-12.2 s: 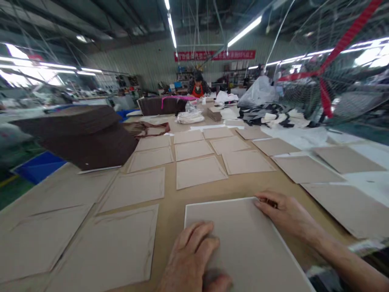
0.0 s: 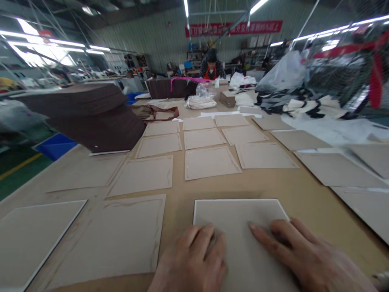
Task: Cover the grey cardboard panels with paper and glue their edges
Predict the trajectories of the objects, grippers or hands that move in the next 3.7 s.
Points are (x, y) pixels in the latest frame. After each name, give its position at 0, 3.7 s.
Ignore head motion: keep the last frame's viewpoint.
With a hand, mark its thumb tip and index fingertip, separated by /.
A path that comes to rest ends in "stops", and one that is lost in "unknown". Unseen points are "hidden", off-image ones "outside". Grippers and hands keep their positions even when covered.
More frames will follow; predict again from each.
grey cardboard panel: (242, 239) (51, 265)
grey cardboard panel: (86, 172) (109, 173)
left hand: (223, 261)/(227, 239) (96, 190)/(96, 184)

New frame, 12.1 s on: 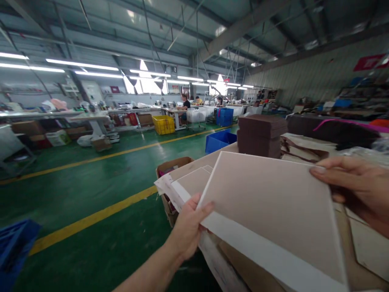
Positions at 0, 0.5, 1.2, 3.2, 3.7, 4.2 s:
grey cardboard panel with white paper backing: (204, 169) (204, 169) (220, 178) (241, 162) (241, 162) (252, 163)
grey cardboard panel: (193, 180) (193, 180) (211, 182) (233, 167) (234, 166) (240, 165)
grey cardboard panel: (270, 211) (192, 198) (193, 202) (222, 178) (223, 177) (224, 172)
left hand: (219, 203)/(218, 197) (173, 182)/(173, 182) (175, 185)/(173, 188) (221, 161)/(219, 162) (223, 162)/(221, 162) (230, 160)/(226, 155)
right hand: (300, 172)/(306, 176) (221, 193)/(223, 192) (218, 194)/(221, 195) (243, 176)/(246, 176) (243, 176)/(246, 176) (272, 176)/(273, 176)

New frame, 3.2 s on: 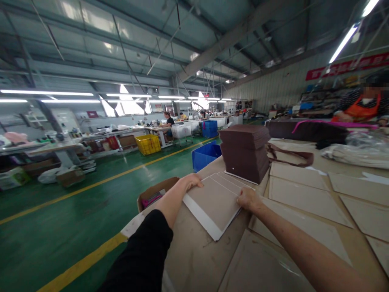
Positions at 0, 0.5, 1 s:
grey cardboard panel with white paper backing: (231, 180) (231, 180) (242, 184)
left hand: (208, 183)/(206, 184) (211, 184)/(208, 183) (217, 182)/(212, 176)
right hand: (235, 198)/(239, 197) (236, 197)/(239, 196) (268, 198)/(269, 196)

